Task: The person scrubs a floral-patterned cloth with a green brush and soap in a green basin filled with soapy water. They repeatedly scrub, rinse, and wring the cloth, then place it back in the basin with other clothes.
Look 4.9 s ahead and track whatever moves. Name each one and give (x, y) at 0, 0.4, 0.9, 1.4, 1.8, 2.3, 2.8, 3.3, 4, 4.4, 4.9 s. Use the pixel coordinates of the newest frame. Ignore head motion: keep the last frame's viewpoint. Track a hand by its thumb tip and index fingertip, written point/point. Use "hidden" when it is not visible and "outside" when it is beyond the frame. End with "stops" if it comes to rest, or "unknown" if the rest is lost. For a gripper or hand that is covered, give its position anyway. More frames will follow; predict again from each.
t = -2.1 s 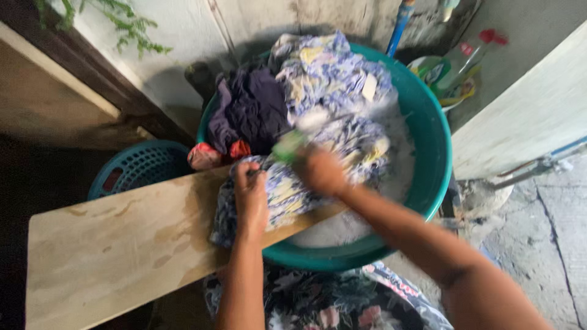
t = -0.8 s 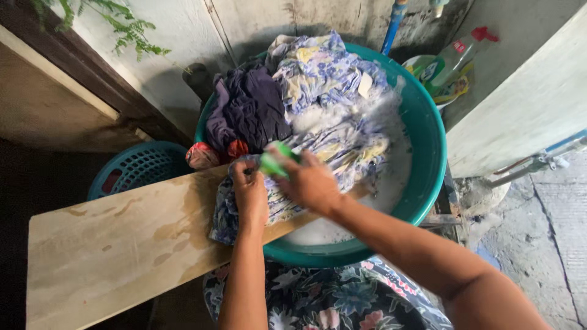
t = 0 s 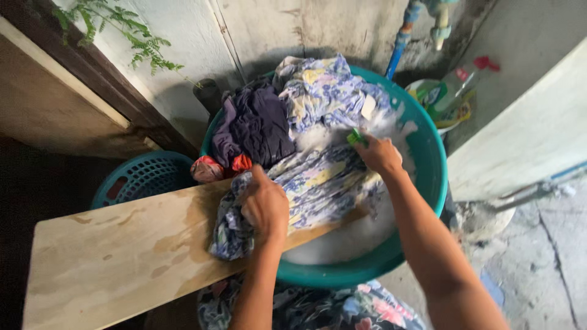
green scrub brush: (358, 139) (355, 136) (351, 136) (330, 153) (357, 152) (371, 130) (387, 124) (369, 130) (346, 139) (357, 141) (358, 139)
blue and yellow floral cloth: (301, 188) (286, 193) (298, 192) (292, 193) (296, 193) (307, 190) (312, 185) (301, 186) (295, 195) stops
left hand: (270, 186)/(258, 174) (341, 151)/(337, 135) (297, 151)/(297, 151) (241, 170)/(249, 169) (238, 172)/(247, 176) (295, 175)/(281, 174) (285, 166)/(276, 171) (298, 180)/(285, 176) (248, 173)/(251, 175) (250, 176)/(254, 177) (293, 204)/(296, 201)
right hand: (356, 142)/(366, 132) (355, 142)/(363, 134) (343, 145)/(350, 131) (330, 167)/(332, 143) (365, 163)/(364, 141) (365, 132)/(373, 127) (375, 127)/(406, 124) (362, 157)/(380, 155) (343, 154)/(347, 137) (346, 151)/(350, 132) (354, 147)/(360, 129)

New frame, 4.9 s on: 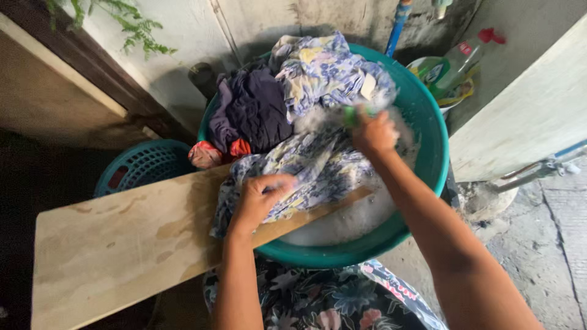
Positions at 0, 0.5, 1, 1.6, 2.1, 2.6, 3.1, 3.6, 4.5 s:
green scrub brush: (356, 116) (335, 119) (307, 138) (376, 116) (384, 107) (252, 178) (271, 165) (372, 121) (310, 122)
blue and yellow floral cloth: (295, 174) (297, 173) (297, 178) (299, 174) (288, 175) (308, 162) (311, 156) (297, 171) (288, 178)
left hand: (290, 185)/(293, 182) (273, 183)/(274, 190) (263, 164)/(258, 183) (246, 154)/(229, 141) (343, 135)/(342, 136) (227, 159)/(227, 158) (234, 160)/(239, 161) (254, 149)/(246, 152) (242, 152)/(231, 154)
right hand: (352, 126)/(358, 106) (332, 139)/(332, 112) (313, 148)/(313, 127) (366, 117)/(377, 98) (367, 119)/(382, 98) (272, 179)/(272, 155) (304, 159)/(295, 140) (367, 135)/(385, 116) (326, 129)/(326, 108)

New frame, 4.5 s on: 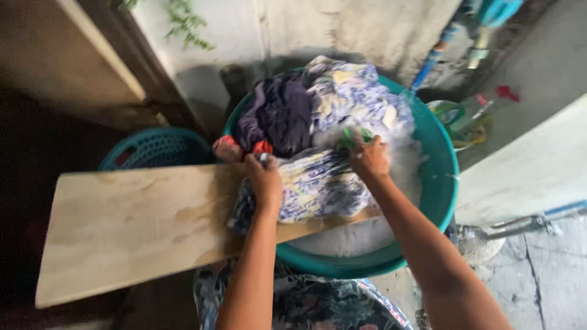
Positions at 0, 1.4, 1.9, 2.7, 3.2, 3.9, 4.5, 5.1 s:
green scrub brush: (356, 138) (399, 149) (421, 161) stops
blue and yellow floral cloth: (307, 188) (320, 186) (319, 171) (303, 185) (311, 182) (356, 157) (301, 187) (333, 174)
left hand: (269, 155)/(257, 155) (273, 154)/(276, 152) (272, 126)/(281, 124) (329, 145)/(328, 152) (369, 191)/(363, 181) (304, 105)/(316, 106) (337, 151)/(335, 154) (346, 142)/(349, 140)
right hand: (352, 149)/(355, 130) (392, 157)/(399, 132) (369, 166)/(374, 148) (332, 143)/(337, 150) (393, 125)/(377, 143) (430, 132)/(426, 109) (341, 145)/(341, 151) (377, 122)/(369, 121)

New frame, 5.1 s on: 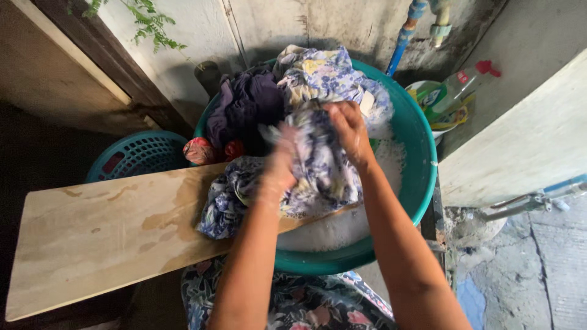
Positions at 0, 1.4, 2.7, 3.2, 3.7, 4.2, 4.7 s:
green scrub brush: (374, 145) (374, 145) hidden hidden hidden hidden (352, 126)
blue and yellow floral cloth: (298, 170) (280, 181) (301, 150) (314, 171) (331, 171) (327, 165) (329, 178)
left hand: (306, 136)/(311, 134) (298, 133)/(303, 136) (238, 112)/(254, 113) (262, 144)/(274, 146) (294, 159)/(298, 157) (292, 156)/(297, 155) (286, 153)/(287, 154)
right hand: (334, 113)/(328, 112) (312, 145)/(305, 139) (340, 121)/(342, 117) (348, 155)/(338, 153) (381, 152)/(383, 158) (368, 149)/(372, 148) (351, 129)/(353, 110)

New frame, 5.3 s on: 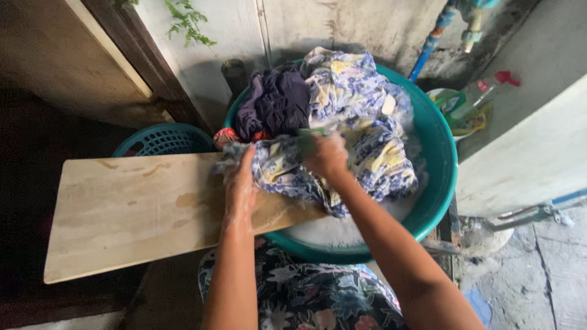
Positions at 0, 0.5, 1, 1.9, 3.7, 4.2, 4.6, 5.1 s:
green scrub brush: (313, 142) (304, 141) (270, 162) (265, 178) (315, 130) (334, 139) (374, 130) (420, 65)
blue and yellow floral cloth: (339, 167) (339, 170) (341, 168) (341, 164) (346, 166) (322, 180) (331, 173) (337, 145)
left hand: (250, 148)/(250, 150) (252, 170)/(247, 173) (256, 174)/(258, 180) (231, 164)/(237, 163) (275, 141)/(275, 143) (247, 162)/(242, 161) (276, 151)/(291, 147) (216, 133)/(243, 123)
right hand: (303, 149)/(302, 130) (308, 157)/(303, 144) (299, 178)/(298, 173) (292, 190)/(280, 174) (337, 147)/(326, 139) (341, 153)/(359, 124) (378, 135)/(387, 130) (414, 98)/(439, 81)

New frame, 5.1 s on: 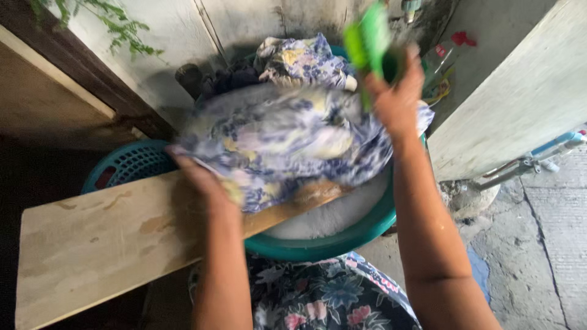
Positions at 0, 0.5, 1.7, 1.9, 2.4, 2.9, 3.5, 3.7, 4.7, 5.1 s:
green scrub brush: (369, 46) (250, 152) (324, 128) (338, 120) (339, 129) (337, 142) (374, 121) (305, 144) (265, 136) (285, 126)
blue and yellow floral cloth: (298, 142) (300, 166) (289, 165) (291, 163) (291, 172) (293, 173) stops
left hand: (171, 152)/(203, 134) (210, 165)/(221, 160) (225, 171)/(209, 172) (243, 169)/(190, 153) (303, 136)/(303, 129) (296, 146)/(296, 142) (187, 155)/(193, 150) (214, 165)/(213, 160) (225, 169)/(232, 166) (223, 171)/(227, 168)
right hand: (365, 81)/(388, 60) (274, 169)/(277, 140) (324, 142)/(325, 124) (337, 131)/(347, 108) (337, 138)/(350, 121) (343, 158)/(352, 133) (371, 140)/(385, 111) (302, 157)/(312, 131) (275, 154)/(274, 140) (294, 138)/(304, 133)

